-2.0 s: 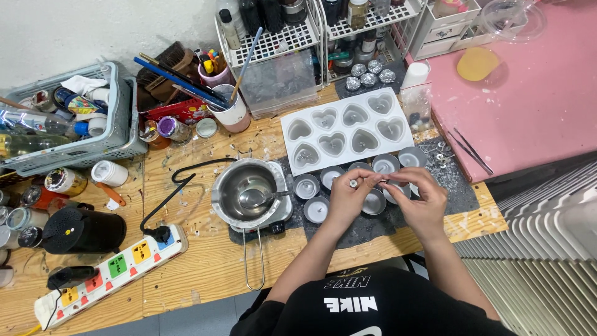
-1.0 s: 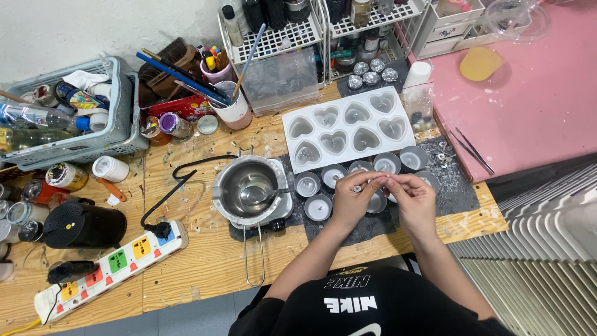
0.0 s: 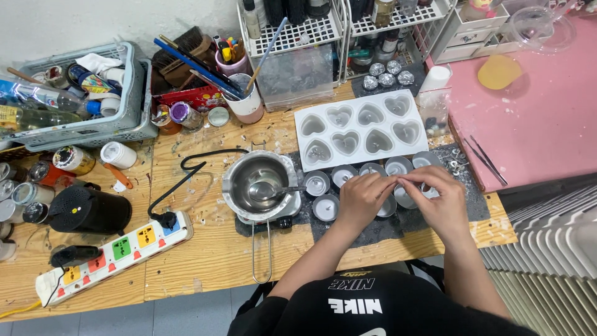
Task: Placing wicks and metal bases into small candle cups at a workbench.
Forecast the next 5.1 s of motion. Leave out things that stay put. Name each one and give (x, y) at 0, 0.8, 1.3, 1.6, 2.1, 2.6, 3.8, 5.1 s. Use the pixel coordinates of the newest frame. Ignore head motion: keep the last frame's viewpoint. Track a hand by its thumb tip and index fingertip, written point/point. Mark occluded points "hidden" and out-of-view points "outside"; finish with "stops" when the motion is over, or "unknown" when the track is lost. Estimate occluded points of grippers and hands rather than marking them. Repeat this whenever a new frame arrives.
white wick with metal base: (397, 178) (379, 151) (311, 121) (310, 124) stops
left hand: (397, 185)/(395, 178) (355, 160)/(378, 168) (353, 165)/(360, 176) (355, 166)/(361, 178) (356, 166)/(362, 177) (356, 165)/(362, 177) (354, 164)/(363, 175) (434, 236)/(438, 230)
right hand: (402, 183)/(403, 176) (385, 152)/(384, 145) (311, 121)/(312, 117) (308, 122)/(308, 119) (308, 123)/(308, 120) (308, 123)/(308, 119) (309, 117)/(313, 111) (462, 176)/(467, 170)

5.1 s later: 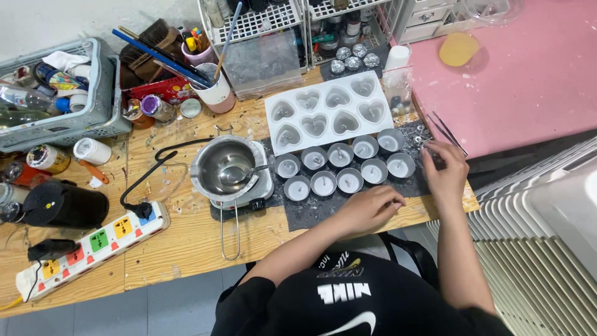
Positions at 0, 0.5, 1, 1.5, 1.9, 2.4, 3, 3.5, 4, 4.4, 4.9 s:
black metal tweezers: (446, 133) (446, 133) (446, 133) (446, 133) (446, 133) (446, 133) (446, 133) (445, 143) (338, 150) (334, 147) (338, 144)
left hand: (398, 209)/(402, 203) (326, 172)/(326, 166) (326, 168)/(327, 158) (335, 172)/(337, 159) (334, 171)/(336, 159) (328, 167)/(330, 156) (318, 165)/(320, 154) (311, 168)/(317, 153) (316, 175)/(314, 151) stops
right hand: (423, 151)/(428, 145) (358, 157)/(358, 150) (348, 162)/(348, 157) (350, 166)/(347, 162) (345, 167)/(347, 162) (346, 163)/(347, 160) (437, 135)/(449, 125) (439, 138)/(443, 134) (335, 148)/(339, 142) (329, 146)/(334, 140) (332, 143)/(336, 139)

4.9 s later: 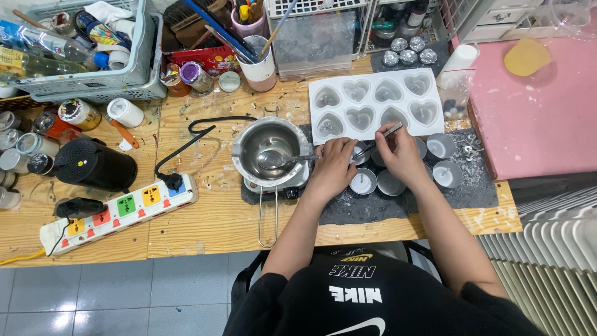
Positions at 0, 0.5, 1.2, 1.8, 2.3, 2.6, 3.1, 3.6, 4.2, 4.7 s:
black metal tweezers: (380, 138) (380, 137) (377, 150) (381, 150) (378, 149) (378, 146) (379, 146) (377, 145) (377, 145) (446, 140)
left hand: (353, 167)/(355, 141) (351, 163)/(355, 143) (349, 161)/(353, 144) (349, 161)/(355, 146) (356, 158)/(357, 151) (358, 155)/(355, 152) (355, 154)/(352, 149) stops
right hand: (376, 136)/(381, 132) (378, 135)/(381, 132) (375, 156)/(377, 149) (381, 154)/(382, 148) (377, 152)/(379, 146) (378, 149)/(379, 145) (378, 148)/(381, 144) (377, 147)/(380, 143) (378, 146)/(381, 142) (443, 140)/(449, 136)

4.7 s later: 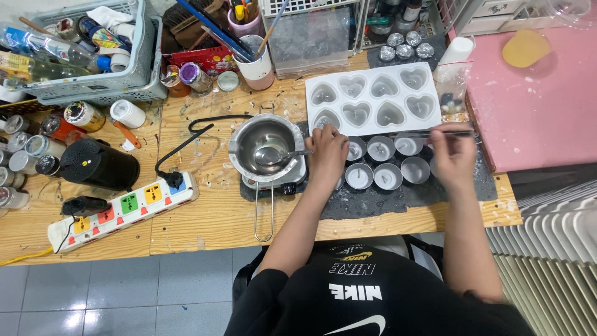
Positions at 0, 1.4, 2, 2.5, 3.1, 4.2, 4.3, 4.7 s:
black metal tweezers: (438, 133) (492, 129) stops
clear zip bag of small stones: (452, 90) (446, 90) (445, 92) (469, 94) (387, 179) (397, 156) (394, 157) (385, 156)
left hand: (348, 146)/(346, 144) (402, 171)/(401, 166) (402, 175)/(403, 171) (397, 174)/(400, 162) (398, 202)/(394, 150) (372, 160)/(371, 140) (371, 160)/(370, 146) (371, 157)/(363, 143)
right hand: (434, 133)/(440, 129) (451, 95)/(460, 92) (451, 98)/(459, 99) (477, 97)/(483, 104) (415, 183)/(414, 171) (414, 168)/(411, 156) (406, 171)/(403, 155) (394, 166)/(391, 154)

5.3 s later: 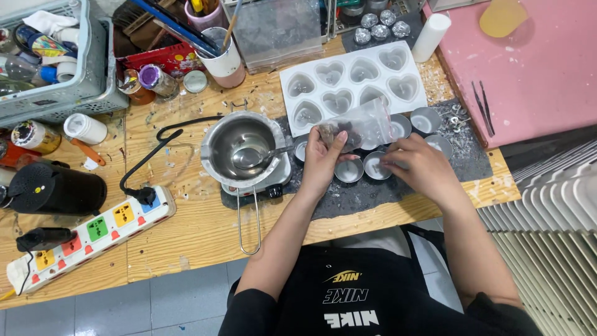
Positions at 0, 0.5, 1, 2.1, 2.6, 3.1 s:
clear zip bag of small stones: (357, 129) (358, 127) (366, 137) (377, 149) stops
left hand: (342, 134)/(337, 127) (343, 135)/(338, 128) (342, 137)/(347, 130) (360, 151)/(360, 145) (363, 152)/(362, 148) (358, 149)/(359, 142)
right hand: (386, 170)/(383, 162) (384, 171)/(386, 165) (408, 145)/(407, 133) (379, 156)/(377, 143) (383, 157)/(380, 142) (386, 159)/(384, 148)

